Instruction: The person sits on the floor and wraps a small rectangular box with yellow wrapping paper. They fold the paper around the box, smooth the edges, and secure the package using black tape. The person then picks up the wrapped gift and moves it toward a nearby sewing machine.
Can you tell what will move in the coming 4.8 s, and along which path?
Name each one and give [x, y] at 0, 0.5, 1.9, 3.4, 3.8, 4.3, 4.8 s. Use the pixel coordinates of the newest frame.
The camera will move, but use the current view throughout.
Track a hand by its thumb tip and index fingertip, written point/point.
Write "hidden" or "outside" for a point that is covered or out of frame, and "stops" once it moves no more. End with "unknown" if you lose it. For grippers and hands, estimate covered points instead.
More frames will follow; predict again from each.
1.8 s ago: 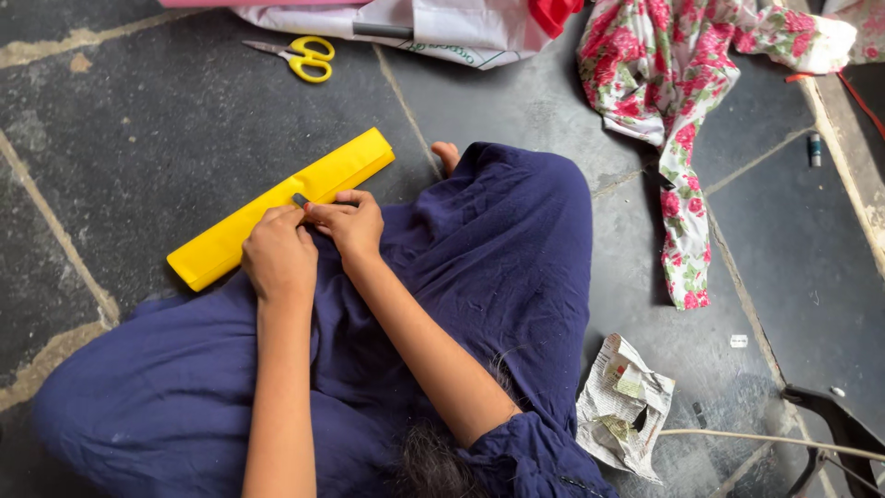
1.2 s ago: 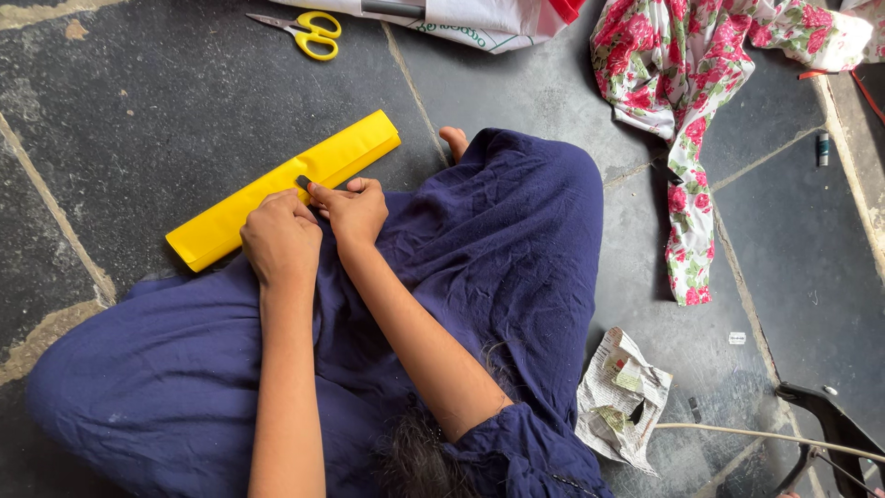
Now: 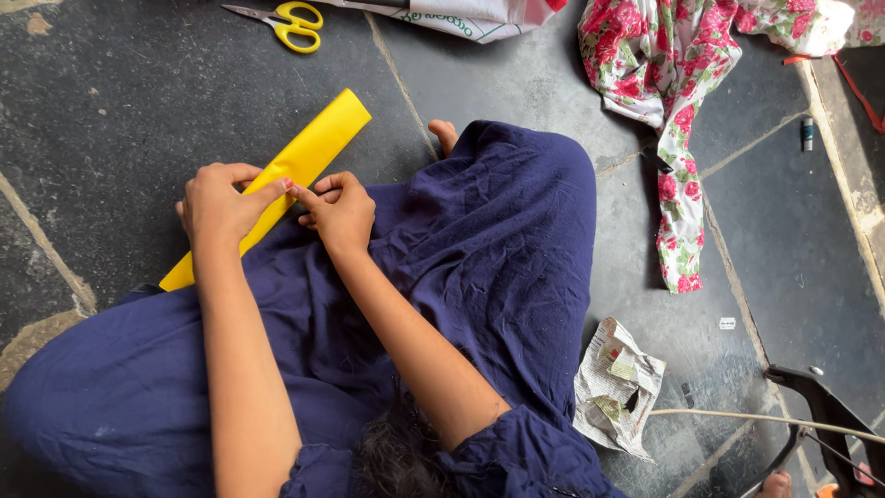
yellow paper-wrapped box: [267, 190] [190, 134] [213, 165] hidden hidden hidden hidden
black tape strip: [263, 168] [226, 159] [272, 179] hidden hidden hidden hidden
black tape strip: [687, 393] [687, 393] [687, 393] [687, 393] [687, 393] [702, 377] [714, 385]
left hand: [287, 181]/[261, 175] [185, 167]/[172, 169] [229, 194]/[215, 171] [658, 320]/[681, 295] [655, 379]/[668, 368] [658, 363]/[676, 359] [679, 367]/[729, 346]
right hand: [294, 184]/[320, 191] [285, 191]/[283, 166] [256, 196]/[251, 159] [654, 345]/[689, 321] [678, 395]/[685, 389] [702, 380]/[712, 373] [713, 375]/[722, 376]

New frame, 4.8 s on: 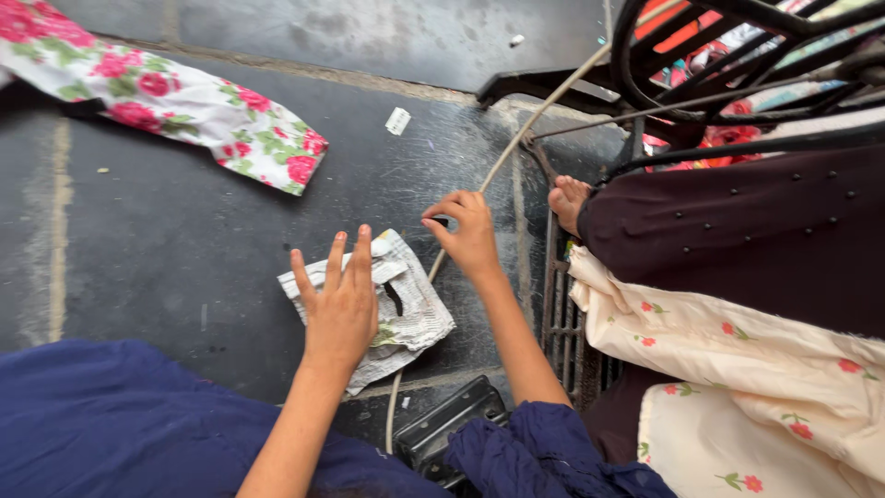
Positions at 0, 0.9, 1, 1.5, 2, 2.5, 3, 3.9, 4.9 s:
black tape strip: [441, 221] outside outside outside outside outside outside outside outside
left hand: [372, 287]/[364, 232] outside outside outside outside outside outside outside outside
right hand: [423, 226]/[428, 218] outside outside outside outside outside outside outside outside

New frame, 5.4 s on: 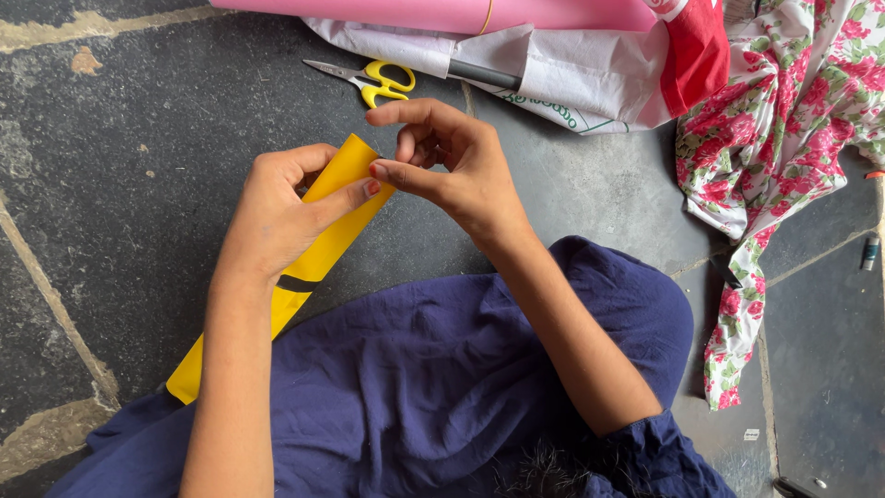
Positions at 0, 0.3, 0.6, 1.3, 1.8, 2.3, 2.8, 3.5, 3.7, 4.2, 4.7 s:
yellow paper-wrapped box: [283, 268] [287, 268] [295, 269] [294, 272] [296, 274] [299, 271] [300, 271] [298, 266] [264, 264] stops
black tape strip: [379, 163] [384, 166] [387, 172] [381, 183] [384, 178] [387, 176] [390, 175] [389, 173] [354, 160] stops
left hand: [378, 186]/[368, 182] [378, 188]/[375, 179] [381, 194]/[370, 181] [378, 196]/[371, 179] [385, 200]/[378, 186] [378, 191]/[371, 185] [380, 192]/[376, 188] [373, 182]/[362, 176] [351, 183]/[301, 126] [349, 161]/[243, 80] [438, 188]/[340, 100]
right hand: [376, 176]/[373, 121] [368, 192]/[380, 98] [364, 215]/[373, 104] [395, 171]/[389, 164] [393, 176]/[393, 166] [398, 162]/[393, 165] [402, 142]/[395, 163] [410, 134]/[398, 144] [393, 162]/[414, 108] [376, 208]/[402, 96] [416, 208]/[434, 85]

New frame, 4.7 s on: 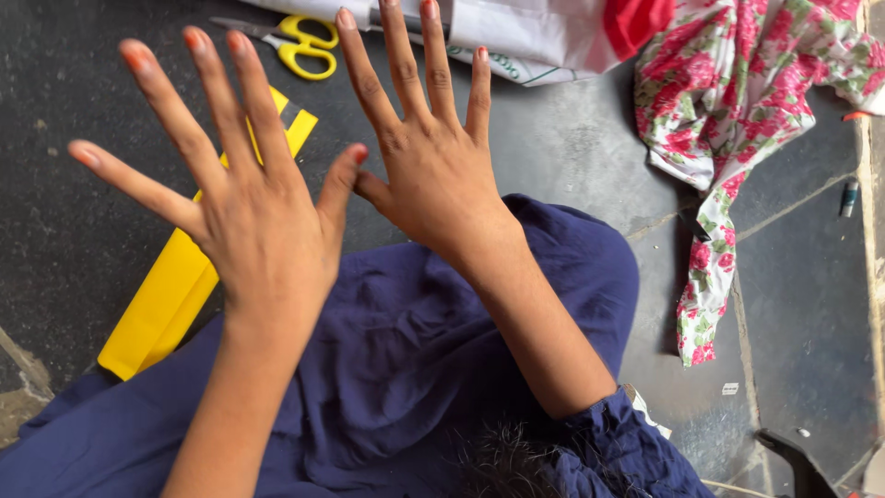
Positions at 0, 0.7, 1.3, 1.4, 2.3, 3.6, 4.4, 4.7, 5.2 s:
black tape strip: [698, 232] [698, 232] [698, 232] [698, 232] [728, 235] [387, 399] [263, 388] [262, 393] [286, 392]
left hand: [363, 145]/[238, 50] [794, 260]/[713, 133] [715, 266]/[739, 228] [699, 254]/[725, 219] [730, 224]/[710, 213] [391, 470]/[339, 400] [277, 435]/[244, 392] [277, 439]/[243, 395] [285, 431]/[236, 399]
right hand: [358, 173]/[352, 29] [667, 212]/[845, 133] [720, 261]/[767, 248] [731, 254]/[763, 245] [732, 253]/[727, 252] [423, 439]/[412, 418] [321, 415]/[307, 389] [313, 426]/[301, 399] [310, 422]/[309, 402]

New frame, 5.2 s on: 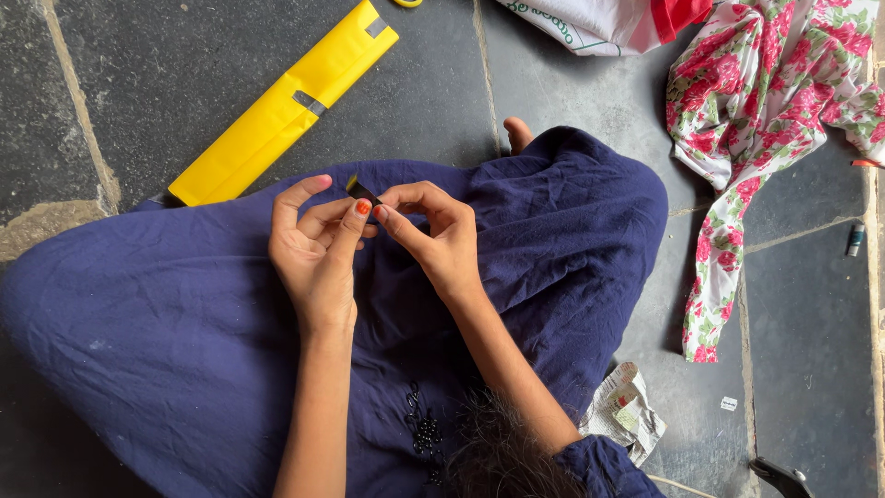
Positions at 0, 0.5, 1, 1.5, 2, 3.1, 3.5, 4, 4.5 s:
yellow paper-wrapped box: [285, 104] [285, 104] [285, 104] [285, 104] [285, 104] [249, 17] [234, 31] [256, 40] [244, 49]
black tape strip: [310, 102] [310, 102] [310, 102] [310, 102] [310, 102] [256, 11] [246, 26] hidden hidden
black tape strip: [364, 192] [356, 201] [360, 199] [376, 194] [393, 164] [381, 180] [363, 185] [360, 186] [364, 180]
left hand: [366, 205]/[328, 179] [352, 211]/[309, 175] [361, 212]/[332, 184] [383, 225]/[362, 182] [315, 183]/[304, 141] [304, 90]/[299, 63] [304, 100]/[272, 70] [320, 97]/[272, 61] [320, 101]/[272, 69]
right hand: [382, 213]/[382, 202] [377, 220]/[375, 211] [379, 211]/[374, 196] [384, 203]/[381, 174] [409, 186]/[419, 147] [391, 198]/[406, 138] [378, 202]/[399, 140] [378, 199]/[398, 152] [377, 189]/[380, 171]

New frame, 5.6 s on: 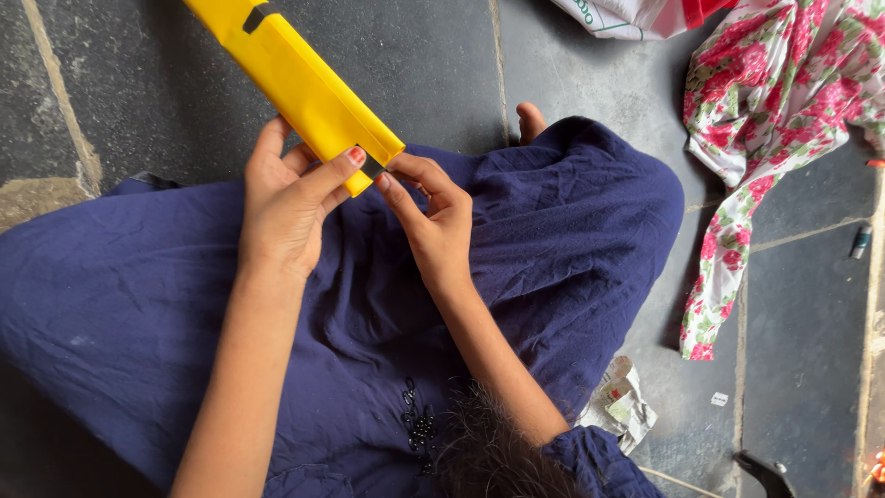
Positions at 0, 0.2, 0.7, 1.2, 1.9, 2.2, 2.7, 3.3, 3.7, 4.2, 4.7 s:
yellow paper-wrapped box: [246, 28] [256, 30] [273, 37] [293, 41] [302, 116] [323, 120] [340, 127] [360, 117] [650, 147] outside outside
black tape strip: [259, 17] [268, 21] [287, 29] [309, 33] [291, 149] [318, 155] [338, 162] [354, 144] [613, 180] outside outside
black tape strip: hidden hidden hidden hidden [109, 104] [129, 95] [153, 98] [159, 75] outside hidden hidden
black tape strip: [369, 165] [375, 165] [375, 180] [365, 194] [498, 139] [514, 158] [525, 168] [545, 157] outside outside outside
left hand: [355, 154]/[314, 99] [364, 156]/[325, 104] [364, 166]/[329, 116] [328, 162]/[349, 137] [165, 101]/[204, 73] [197, 103]/[229, 73] [285, 123]/[287, 91] [231, 139]/[293, 83] [499, 260]/[603, 88] outside outside
right hand: [379, 182]/[381, 159] [384, 177]/[395, 144] [382, 192]/[384, 149] [378, 200]/[365, 162] [495, 148]/[477, 137] [480, 144]/[497, 117] [469, 148]/[505, 116] [537, 157]/[494, 110] [766, 291]/[747, 198] outside outside

